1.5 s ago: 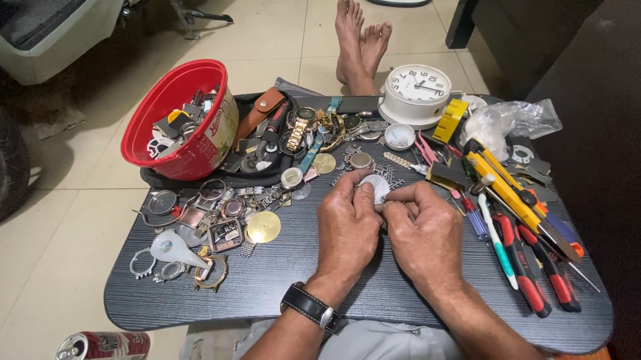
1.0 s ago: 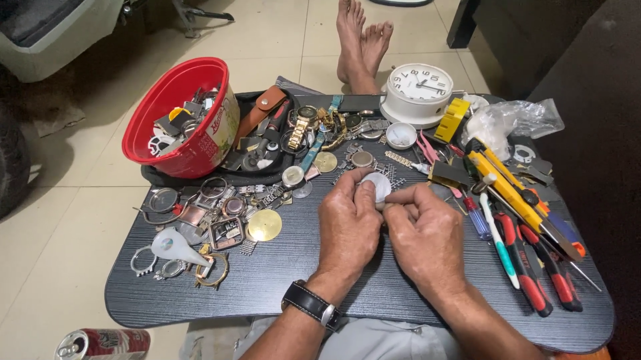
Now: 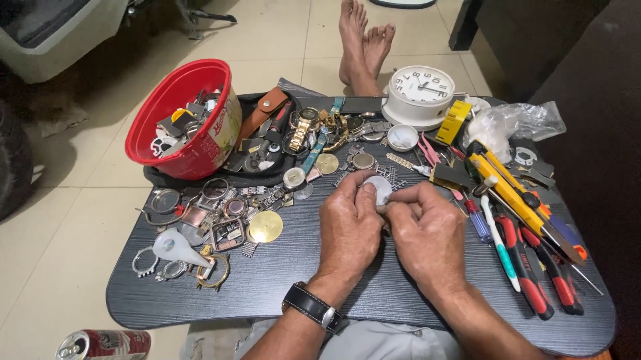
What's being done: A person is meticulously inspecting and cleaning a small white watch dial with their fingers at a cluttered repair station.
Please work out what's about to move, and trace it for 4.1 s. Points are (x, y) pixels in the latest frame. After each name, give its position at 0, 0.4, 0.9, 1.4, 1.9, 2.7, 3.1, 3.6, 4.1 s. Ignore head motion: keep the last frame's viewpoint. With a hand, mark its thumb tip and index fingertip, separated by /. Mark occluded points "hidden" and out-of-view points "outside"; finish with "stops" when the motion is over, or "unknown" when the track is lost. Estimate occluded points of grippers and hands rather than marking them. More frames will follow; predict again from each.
right hand: (399, 208)/(389, 199) (393, 211)/(387, 210) (396, 209)/(390, 209) (400, 200)/(394, 192) (396, 204)/(388, 196) (395, 207)/(386, 199) (398, 201)/(390, 193) (399, 201)/(391, 194) (399, 202)/(398, 186)

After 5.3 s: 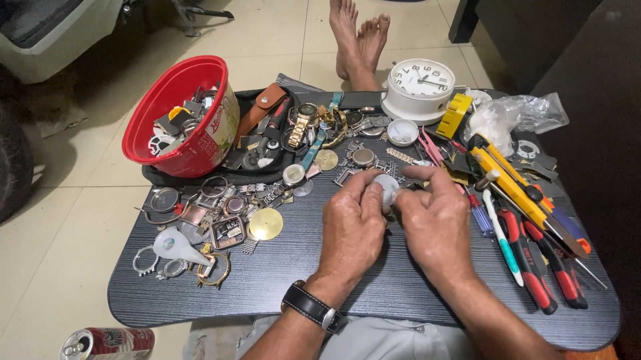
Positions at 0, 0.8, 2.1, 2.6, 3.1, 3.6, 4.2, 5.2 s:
right hand: (403, 196)/(404, 172) (404, 198)/(399, 191) (398, 203)/(395, 195) (436, 201)/(425, 192) (419, 210)/(417, 206) (413, 192)/(420, 188) (439, 189)/(440, 188) (398, 214)/(390, 208)

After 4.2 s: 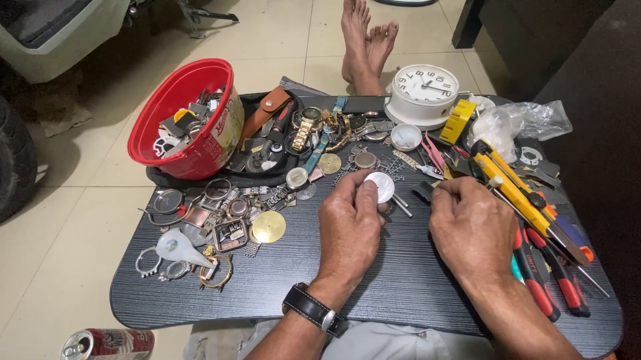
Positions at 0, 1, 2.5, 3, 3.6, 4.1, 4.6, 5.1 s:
left hand: (367, 183)/(378, 173) (369, 184)/(381, 177) (377, 188)/(385, 181) (377, 186)/(387, 179) (377, 185)/(388, 178) (378, 185)/(386, 180) (380, 186)/(387, 181) (377, 187)/(379, 187)
right hand: (441, 192)/(442, 191) (400, 217)/(392, 212) (406, 213)/(398, 212) (407, 208)/(399, 209) (406, 203)/(398, 205) (402, 208)/(394, 210) (399, 212)/(391, 217) (399, 210)/(392, 211)

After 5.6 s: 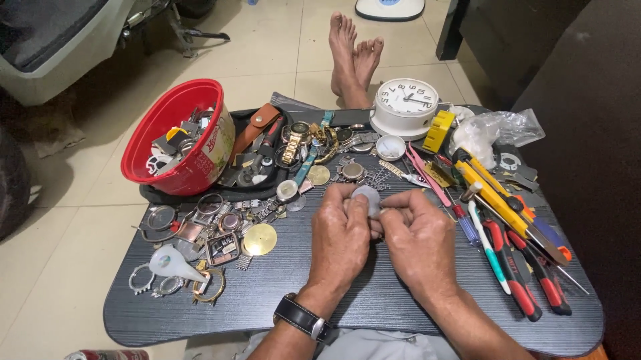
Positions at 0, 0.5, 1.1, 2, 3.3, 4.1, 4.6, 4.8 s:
left hand: (361, 196)/(366, 196) (358, 190)/(361, 193) (361, 195)/(366, 193) (365, 199)/(368, 196) (365, 199)/(373, 192) stops
right hand: (388, 212)/(382, 209) (386, 208)/(388, 193) (383, 216)/(377, 215) (389, 213)/(380, 211) (387, 215)/(378, 216) (391, 213)/(383, 212) (389, 216)/(382, 213) (385, 223)/(378, 222)

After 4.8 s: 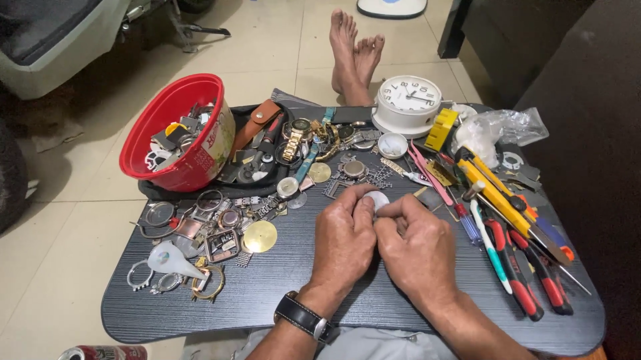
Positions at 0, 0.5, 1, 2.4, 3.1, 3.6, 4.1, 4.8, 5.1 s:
right hand: (388, 223)/(381, 222) (390, 216)/(382, 214) (392, 213)/(383, 207) (388, 218)/(376, 211) (395, 216)/(383, 208) (394, 216)/(385, 212) (395, 216)/(384, 214) (392, 221)/(381, 223) (389, 221)/(379, 222)

